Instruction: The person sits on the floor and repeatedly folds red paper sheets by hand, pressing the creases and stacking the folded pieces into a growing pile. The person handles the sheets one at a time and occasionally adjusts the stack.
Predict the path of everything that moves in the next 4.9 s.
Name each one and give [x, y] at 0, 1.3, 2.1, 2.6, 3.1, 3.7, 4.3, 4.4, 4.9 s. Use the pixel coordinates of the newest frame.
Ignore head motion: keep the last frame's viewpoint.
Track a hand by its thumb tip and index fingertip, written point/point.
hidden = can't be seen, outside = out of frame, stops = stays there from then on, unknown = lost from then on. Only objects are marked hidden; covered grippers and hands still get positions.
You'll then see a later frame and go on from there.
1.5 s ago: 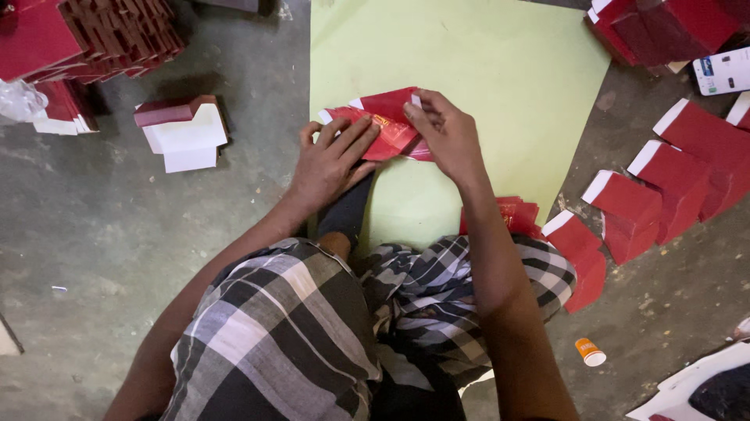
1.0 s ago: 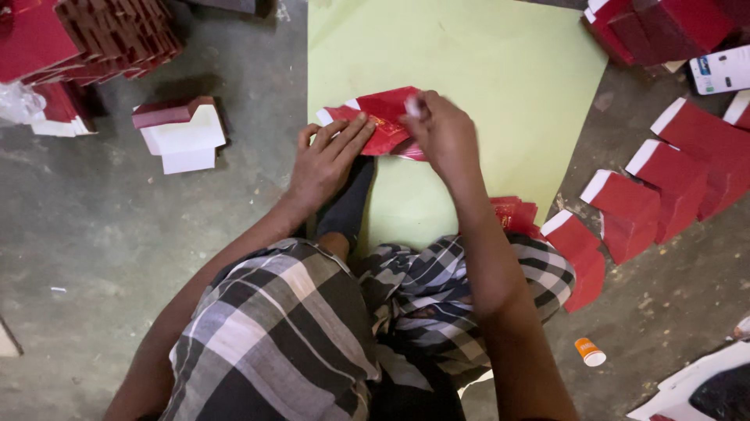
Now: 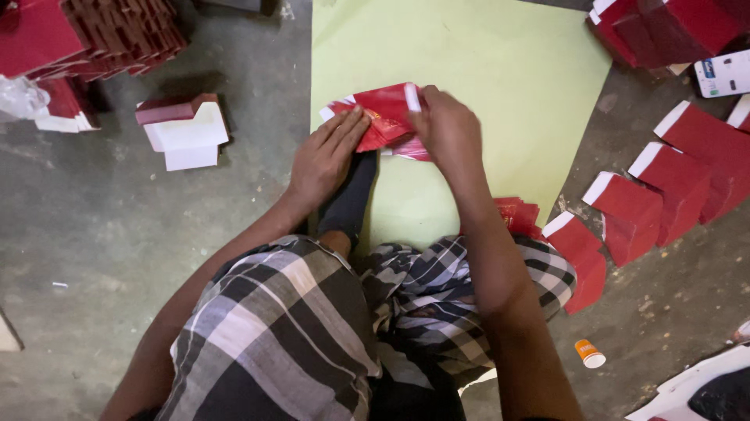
stack of folded red paper sleeves with white tabs: [387, 120] [393, 124] [396, 124] [394, 123] [393, 122] [393, 126] [397, 126] [396, 125] [409, 124]
left hand: [350, 146]/[367, 118] [350, 145]/[358, 112] [350, 142]/[352, 111] [351, 143]/[352, 113] [353, 142]/[348, 113] [348, 142]/[346, 117] [365, 134]/[356, 92] [373, 132]/[361, 82] [378, 121]/[371, 81]
right hand: [407, 109]/[417, 96] [387, 109]/[397, 91] [382, 111]/[396, 90] [386, 107]/[396, 88] [382, 105]/[391, 89] [369, 108]/[379, 92] [387, 103]/[384, 78] [392, 98]/[383, 74] [346, 162]/[352, 156]

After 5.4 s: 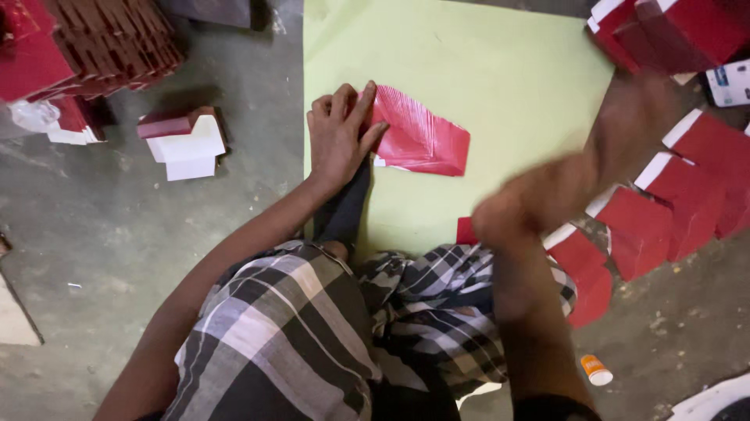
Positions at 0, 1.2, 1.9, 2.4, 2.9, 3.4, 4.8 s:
stack of folded red paper sleeves with white tabs: [410, 133] [407, 143] [386, 130] [411, 154] [406, 169] [410, 132] [396, 135]
left hand: [385, 128]/[372, 85] [373, 154]/[390, 119] [372, 140]/[371, 100] [407, 160]/[408, 148] [390, 178]/[402, 170] [379, 157]/[392, 119] [382, 119]/[390, 114]
right hand: [438, 155]/[469, 101] [410, 167]/[459, 121] [441, 111]/[408, 61] [465, 137]/[462, 118] [437, 161]/[477, 129] [454, 162]/[505, 130] [400, 152]/[444, 109]

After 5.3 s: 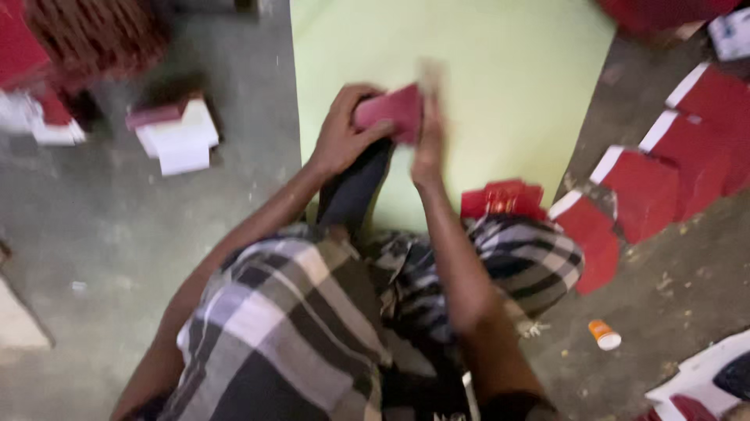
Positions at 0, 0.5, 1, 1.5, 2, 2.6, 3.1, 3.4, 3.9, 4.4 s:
stack of folded red paper sleeves with white tabs: [391, 113] [400, 105] [422, 141] [433, 149] [436, 171] [427, 160] [422, 161] [422, 149] [416, 122] [389, 116]
left hand: [385, 124]/[375, 91] [390, 121]/[384, 85] [421, 164]/[413, 132] [418, 163]/[419, 146] [410, 178]/[429, 156] [401, 181]/[420, 153] [406, 165]/[413, 165] [398, 164]/[413, 153] [387, 147]/[413, 105] [364, 125]/[370, 90]
right hand: [448, 128]/[450, 67] [463, 117]/[422, 82] [488, 98]/[449, 124] [460, 150]/[498, 105] [441, 215]/[521, 129] [454, 162]/[462, 133] [453, 164]/[496, 135] [468, 154]/[480, 146] [502, 162]/[547, 138] [508, 148]/[520, 101]

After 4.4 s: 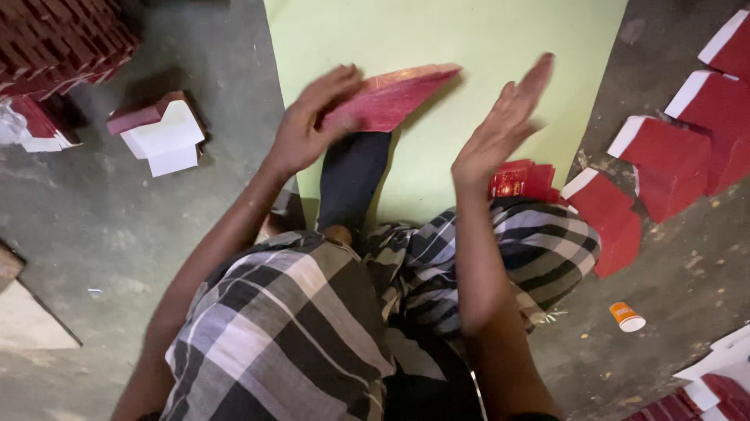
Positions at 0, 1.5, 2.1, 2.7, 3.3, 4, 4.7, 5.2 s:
stack of folded red paper sleeves with white tabs: [384, 99] [386, 103] [386, 94] [385, 89] [389, 91] [394, 105] [385, 111] [424, 115]
left hand: [358, 111]/[363, 73] [381, 105]/[374, 72] [388, 122]/[375, 51] [388, 115]/[375, 49] [389, 119]/[379, 63] [369, 80]/[383, 80] [381, 124]/[374, 94] [420, 146]/[406, 118]
right hand: [517, 126]/[528, 72] [399, 146]/[459, 107] [374, 169]/[408, 126] [389, 155]/[404, 117] [401, 144]/[414, 118] [407, 132]/[464, 93] [448, 84]/[400, 84] [481, 53]/[431, 91]

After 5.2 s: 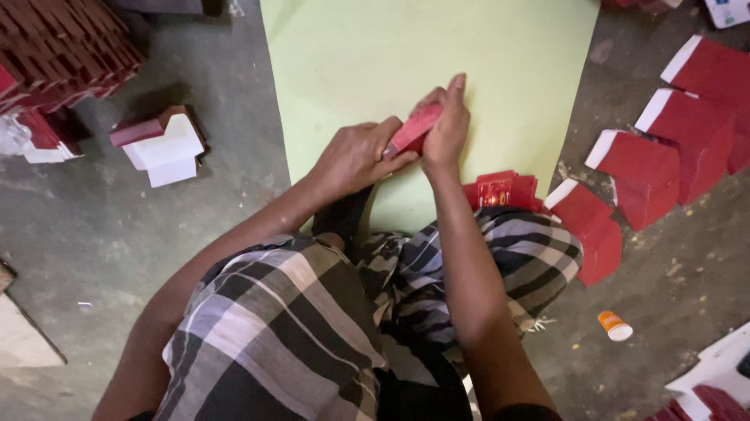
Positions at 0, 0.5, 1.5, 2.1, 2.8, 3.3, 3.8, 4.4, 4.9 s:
stack of folded red paper sleeves with white tabs: [414, 130] [410, 115] [378, 72] [407, 158] [414, 131] [399, 133] [377, 138] [380, 141] [352, 143]
white and maroon unfolded carton blanks: [161, 145] [161, 145] [161, 145] [161, 145] [161, 145] [161, 145] [161, 145] [181, 146] [151, 215]
left hand: [410, 159]/[396, 132] [397, 138]/[396, 102] [369, 86]/[351, 55] [398, 164]/[406, 148] [393, 144]/[406, 135] [379, 145]/[390, 138] [361, 149]/[368, 138] [181, 132]/[176, 110] [149, 206]/[145, 193]
right hand: [465, 73]/[420, 109] [464, 92]/[449, 68] [400, 135]/[405, 105] [416, 148]/[453, 96] [417, 139]/[447, 112] [401, 140]/[403, 129] [378, 148]/[380, 137] [385, 143]/[388, 138] [358, 146]/[362, 140]

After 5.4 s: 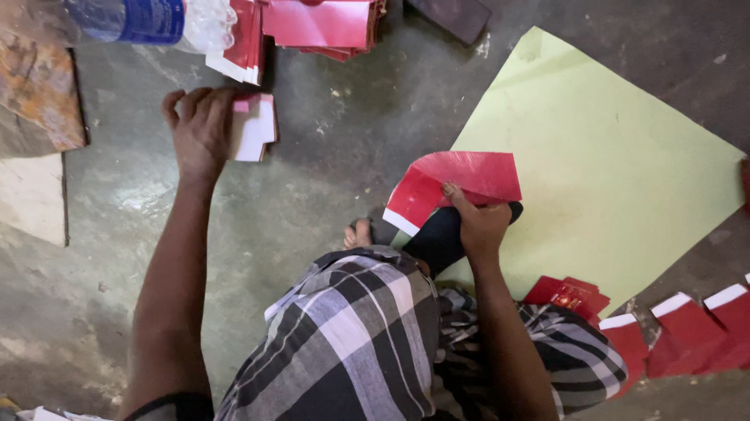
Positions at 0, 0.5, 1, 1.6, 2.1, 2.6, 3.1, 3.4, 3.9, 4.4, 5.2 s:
stack of folded red paper sleeves with white tabs: [449, 185] [449, 183] [414, 165] [328, 118] [322, 115] [314, 117] [316, 117] [326, 111] stops
white and maroon unfolded carton blanks: [243, 125] [238, 103] [231, 101] stops
stack of folded red paper sleeves with white tabs: [627, 350] [627, 350] [627, 350] [627, 350] [627, 350] [627, 350] [627, 350] [627, 350] [627, 350] [578, 331] [594, 359]
left hand: [229, 109]/[231, 94] [220, 86]/[222, 67] [364, 170]/[349, 125] [315, 142]/[290, 119] [329, 159]/[305, 129] [328, 157]/[302, 126] [323, 155]/[300, 124] [317, 153]/[294, 121] [289, 137]/[281, 119] [566, 263]/[581, 264] [576, 340]/[622, 338]
right hand: [450, 188]/[453, 181] [450, 190]/[453, 183] [416, 176]/[416, 170] [315, 123]/[331, 116] [301, 124]/[331, 122] [313, 104]/[345, 101] [320, 98]/[347, 101] [394, 109]/[408, 123] [509, 242]/[510, 239] [590, 367]/[590, 365] [568, 347]/[572, 347]

